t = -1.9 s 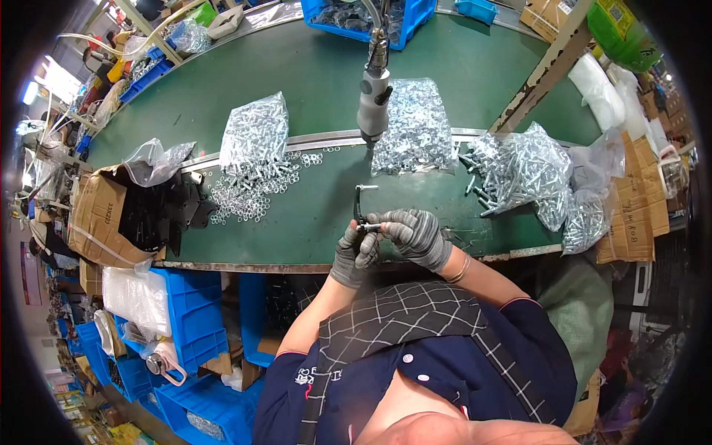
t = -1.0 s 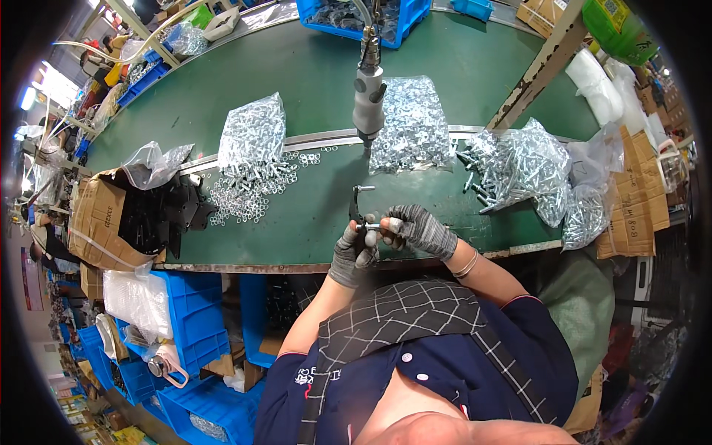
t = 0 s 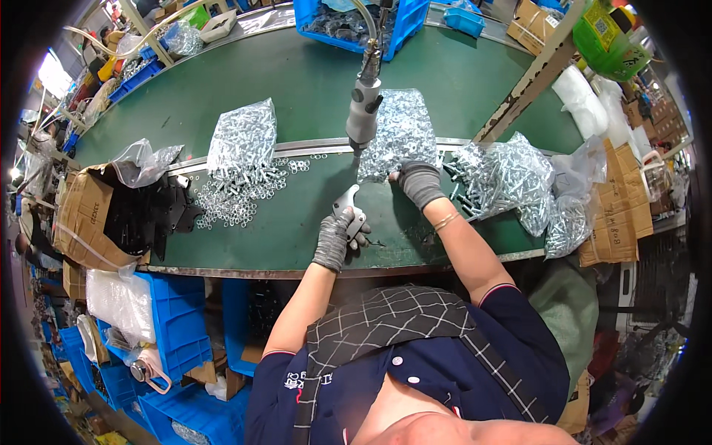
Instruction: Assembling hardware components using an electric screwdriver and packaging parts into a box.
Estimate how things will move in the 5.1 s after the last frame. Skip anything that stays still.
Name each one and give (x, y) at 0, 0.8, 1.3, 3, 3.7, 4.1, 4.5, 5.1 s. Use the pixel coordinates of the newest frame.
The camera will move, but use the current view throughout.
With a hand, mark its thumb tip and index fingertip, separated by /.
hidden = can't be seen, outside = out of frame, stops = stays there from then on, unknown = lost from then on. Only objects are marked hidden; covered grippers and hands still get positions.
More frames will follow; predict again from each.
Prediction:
silver power screwdriver: (363, 113) (363, 113) (363, 113) (394, 184) (391, 113) (391, 129) stops
black metal plate with bolts: (348, 207) (349, 204) (348, 204) (380, 195) (282, 346) hidden hidden hidden
left hand: (352, 210)/(361, 220) (353, 208)/(360, 216) (353, 208)/(362, 214) (370, 203)/(372, 199) (283, 345)/(288, 346) (295, 345)/(293, 341) (339, 320)/(344, 319) (324, 317)/(327, 317)
right hand: (396, 173)/(406, 169) (367, 222)/(363, 216) (362, 221)/(367, 205) (402, 149)/(389, 155) (403, 147)/(411, 117) (363, 227)/(349, 208) (353, 237)/(336, 224) (371, 262)/(353, 244)

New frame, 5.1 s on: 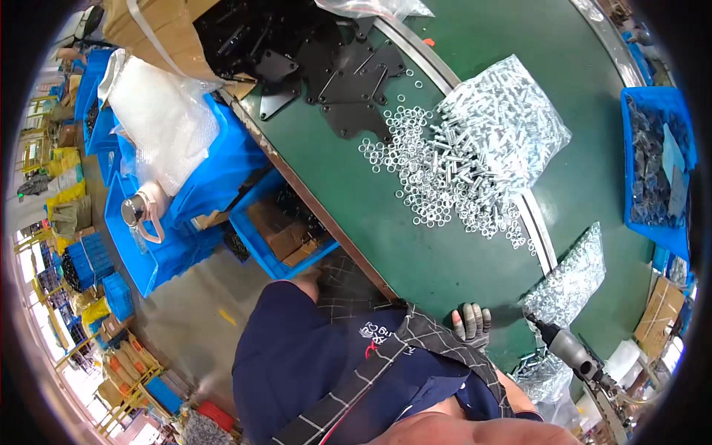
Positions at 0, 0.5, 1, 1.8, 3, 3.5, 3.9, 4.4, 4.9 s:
stack of black metal plates: hidden hidden hidden (361, 68) (357, 168) (361, 198) (356, 192) (318, 182) (323, 180)
left hand: (353, 265)/(355, 263) (319, 218)/(321, 212) (323, 149)/(329, 117) (365, 87)/(372, 54) (340, 182)/(340, 173) (348, 199)/(346, 193) (345, 185)/(345, 176) (306, 197)/(303, 190) (309, 192)/(305, 183)
right hand: (449, 330)/(458, 312) (463, 327)/(467, 312) (473, 322)/(477, 311) (476, 323)/(479, 312) (413, 201)/(415, 176) (374, 149)/(364, 119) (375, 142)/(379, 130) (333, 174)/(333, 141) (401, 171)/(392, 146)

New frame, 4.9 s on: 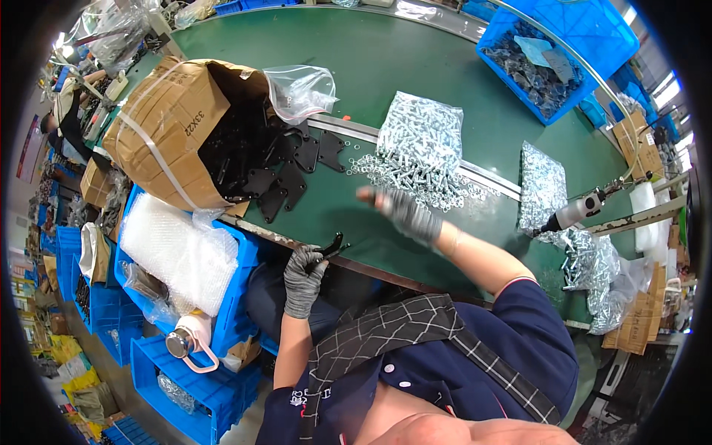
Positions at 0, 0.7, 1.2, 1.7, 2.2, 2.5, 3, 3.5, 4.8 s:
stack of black metal plates: (330, 248) (347, 227) (359, 228) (368, 223) (348, 220) (328, 221) (347, 227) stops
left hand: (325, 263)/(319, 256) (343, 238)/(337, 228) (347, 241)/(343, 230) (358, 235)/(352, 227) (349, 240)/(344, 224) (332, 234)/(310, 214) (336, 240)/(328, 229) (343, 242)/(333, 232) (341, 239)/(333, 224)
right hand: (378, 202)/(362, 194) (415, 133)/(402, 134) (367, 175)/(363, 177) (349, 160)/(352, 155) (353, 196)/(338, 190) (297, 185)/(295, 167) (314, 184)/(306, 164) (323, 188)/(320, 161) (300, 180)/(300, 173)

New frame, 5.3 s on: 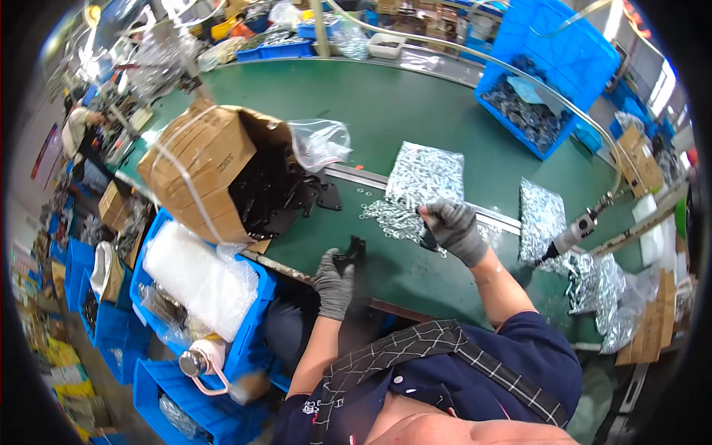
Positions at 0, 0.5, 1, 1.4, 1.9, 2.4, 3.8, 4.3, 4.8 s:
silver power screwdriver: (574, 234) (574, 234) (566, 227) (560, 239) (558, 250) (566, 221) (575, 234) stops
black metal plate with bolts: (429, 238) (470, 281) (483, 285) (477, 289) (489, 287) (471, 279) (457, 261) (451, 264) (465, 270)
left hand: (352, 268)/(339, 254) (463, 308)/(459, 267) (482, 293)/(486, 293) (478, 294)/(481, 295) (489, 296)/(491, 293) (471, 288)/(475, 282) (450, 264)/(458, 274) (441, 267)/(455, 274) (464, 275)/(470, 283)
right hand: (427, 214)/(428, 213) (470, 277)/(476, 266) (548, 233)/(559, 214) (541, 240)/(555, 217) (538, 247)/(546, 225) (546, 224)/(562, 209) (471, 288)/(472, 281) (471, 288)/(474, 283) (480, 293)/(479, 290)

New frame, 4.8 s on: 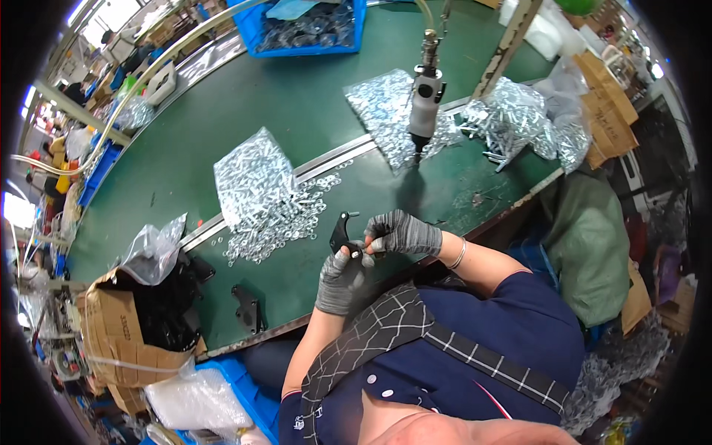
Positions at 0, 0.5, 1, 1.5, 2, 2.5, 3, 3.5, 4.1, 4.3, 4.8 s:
silver power screwdriver: (424, 107) (424, 107) (424, 107) (424, 107) (424, 107) (424, 107) (427, 105) (405, 158) (388, 179) (418, 137) (387, 106)
black metal plate with bolts: (340, 235) (342, 225) (344, 216) (363, 196) (366, 191) (366, 190) (366, 189) (368, 192) (371, 196) (354, 252) hidden
right hand: (371, 245)/(369, 242) (430, 147)/(434, 145) (384, 212)/(384, 206) (384, 212)/(377, 205) (389, 206)/(377, 198) (383, 209)/(380, 200) (416, 107)/(431, 75) (383, 176)/(392, 136) (401, 180)/(397, 166) (434, 113)/(419, 101) (404, 85)/(424, 59)

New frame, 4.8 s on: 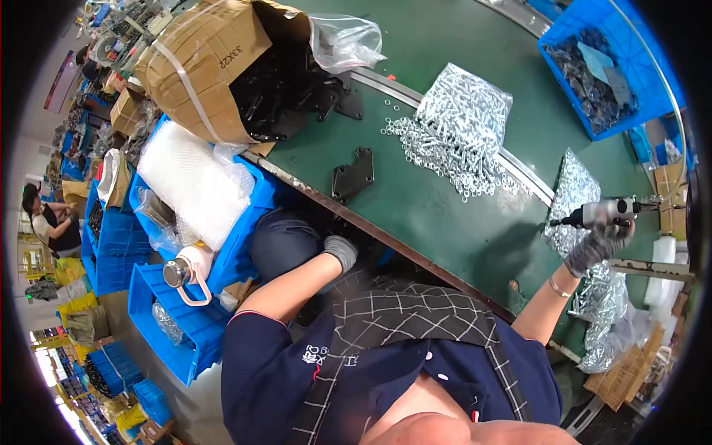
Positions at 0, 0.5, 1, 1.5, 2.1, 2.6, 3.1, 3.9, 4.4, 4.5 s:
stack of black metal plates: (354, 176) (359, 173) (375, 178) (361, 184) (378, 180) (374, 178) (377, 167) stops
left hand: (353, 258)/(346, 255) (366, 187)/(342, 152) (373, 201)/(359, 162) (366, 195)/(353, 170) (373, 193)/(364, 174) (362, 196)/(362, 177) (371, 185)/(361, 162) stops
right hand: (609, 211)/(630, 216) (376, 166)/(353, 153) (385, 173)/(370, 165) (377, 188)/(367, 171) (346, 114)/(345, 111) (346, 169)/(336, 168) (334, 106)/(329, 96) (352, 66)/(357, 55) (332, 104)/(334, 89) (333, 101)/(337, 85)

